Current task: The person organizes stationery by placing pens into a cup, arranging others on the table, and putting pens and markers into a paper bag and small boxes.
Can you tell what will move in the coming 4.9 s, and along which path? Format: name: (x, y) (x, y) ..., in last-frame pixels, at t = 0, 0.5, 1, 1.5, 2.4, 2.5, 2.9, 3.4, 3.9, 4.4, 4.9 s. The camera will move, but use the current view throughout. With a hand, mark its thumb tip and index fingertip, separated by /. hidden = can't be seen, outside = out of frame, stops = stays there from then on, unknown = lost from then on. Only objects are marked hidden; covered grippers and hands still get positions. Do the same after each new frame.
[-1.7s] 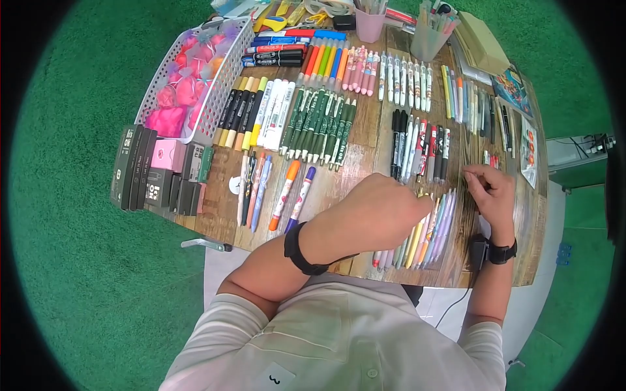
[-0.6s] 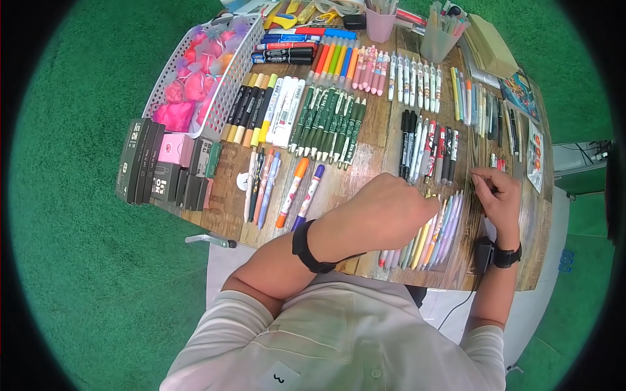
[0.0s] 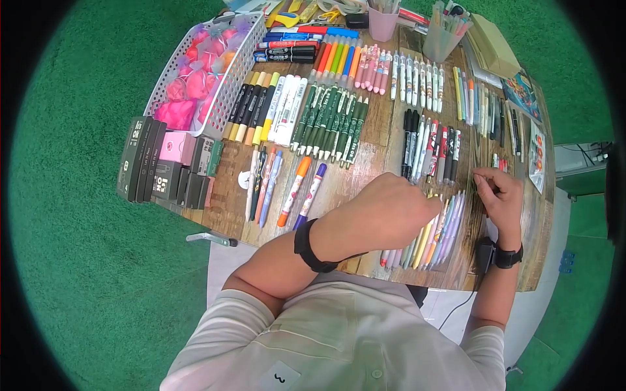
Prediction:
right hand: (479, 178)/(479, 173) (479, 178)/(478, 172) (478, 177)/(478, 172) (479, 177)/(478, 172) (479, 178)/(478, 173) (479, 177)/(478, 172) (479, 178)/(478, 172) (479, 178)/(478, 173) (480, 178)/(480, 173) (479, 178)/(479, 172) (533, 111)/(536, 105)

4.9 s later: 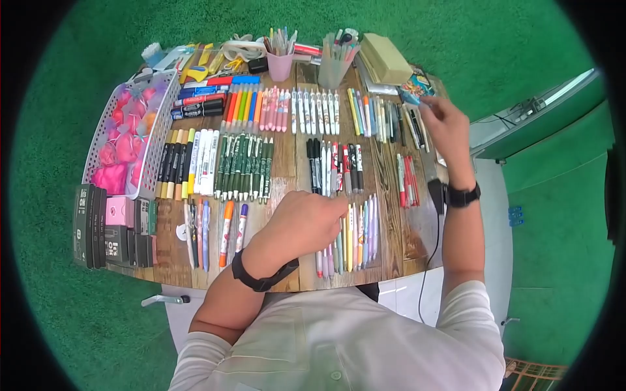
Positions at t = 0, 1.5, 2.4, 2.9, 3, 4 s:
brown paper bag: (386, 58) (384, 56) (384, 51) (440, 53) (451, 61) (332, 124)
left hand: (334, 218)/(336, 214) (335, 207)/(335, 204) (329, 199)/(330, 197) (333, 200)/(333, 196) (333, 200)/(334, 194) (303, 167)/(288, 115)
right hand: (421, 108)/(425, 101) (340, 63)/(378, 35) (380, 70)/(404, 56) (430, 82)/(449, 72) (435, 90)/(451, 76) (332, 172)/(338, 114)

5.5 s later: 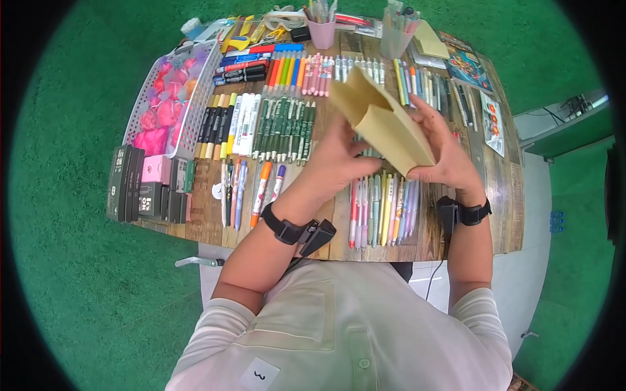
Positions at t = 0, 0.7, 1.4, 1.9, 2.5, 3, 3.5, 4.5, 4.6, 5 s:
brown paper bag: (383, 122) (378, 126) (379, 116) (410, 99) (455, 100) (445, 102) (436, 115) (405, 122) stops
left hand: (384, 157)/(376, 107) (393, 179)/(373, 101) (393, 176)/(378, 106) (371, 149)/(355, 87) (304, 85)/(301, 72) (421, 145)/(407, 100) (435, 156)/(410, 93) (280, 36)/(277, 30) (257, 41)/(256, 35) (251, 69)/(257, 63)
right hand: (408, 183)/(409, 100) (386, 177)/(399, 98) (387, 174)/(401, 95) (413, 154)/(436, 85) (451, 152)/(473, 91) (442, 153)/(455, 93) (439, 157)/(452, 94) (431, 155)/(435, 98) stops

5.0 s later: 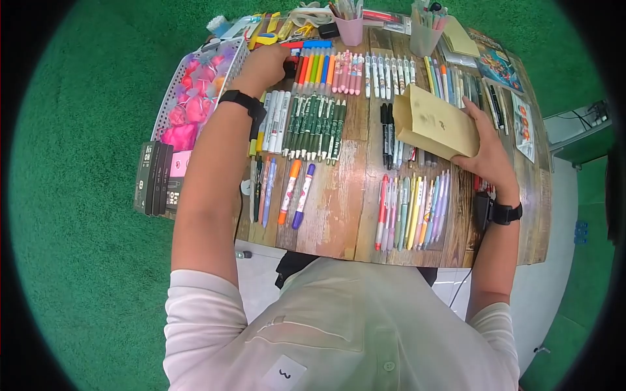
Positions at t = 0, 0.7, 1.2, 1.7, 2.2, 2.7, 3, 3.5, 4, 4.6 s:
thick black marker: (281, 66) (321, 40) (387, 102) (386, 117) hidden hidden hidden hidden hidden hidden
thick red marker: (274, 62) (274, 62) (274, 62) (274, 62) (274, 62) (274, 62) (283, 62) (281, 57) (372, 114) (389, 119)
left hand: (279, 67)/(285, 60) (302, 26)/(297, 11) (381, 98)/(374, 89) (387, 126)/(387, 112) (390, 130)/(394, 122) (275, 55)/(277, 50) (266, 63)/(272, 59) (270, 59)/(271, 52) (358, 118)/(362, 105) (394, 129)/(404, 114)

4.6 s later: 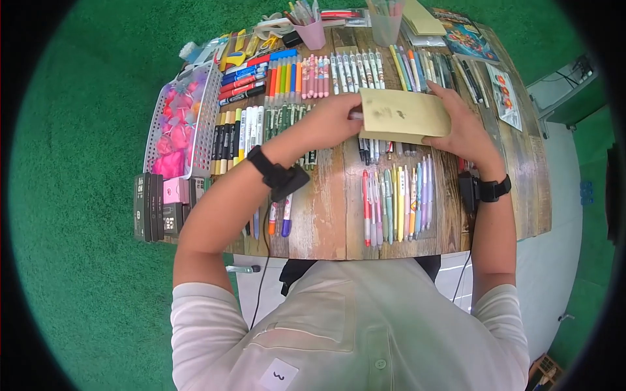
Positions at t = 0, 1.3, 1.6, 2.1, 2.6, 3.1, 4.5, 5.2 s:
thick black marker: (242, 97) (247, 95) (231, 59) (329, 103) (345, 109) hidden hidden hidden
thick red marker: (241, 90) (241, 90) (241, 90) (241, 90) (241, 90) (241, 90) (292, 83) (360, 120)
left hand: (363, 125)/(371, 107) (248, 93)/(250, 89) (238, 69)/(234, 57) (323, 94)/(319, 93) (346, 108)/(344, 99) (365, 109)/(362, 101) (281, 92)/(279, 80) (365, 131)/(370, 118)

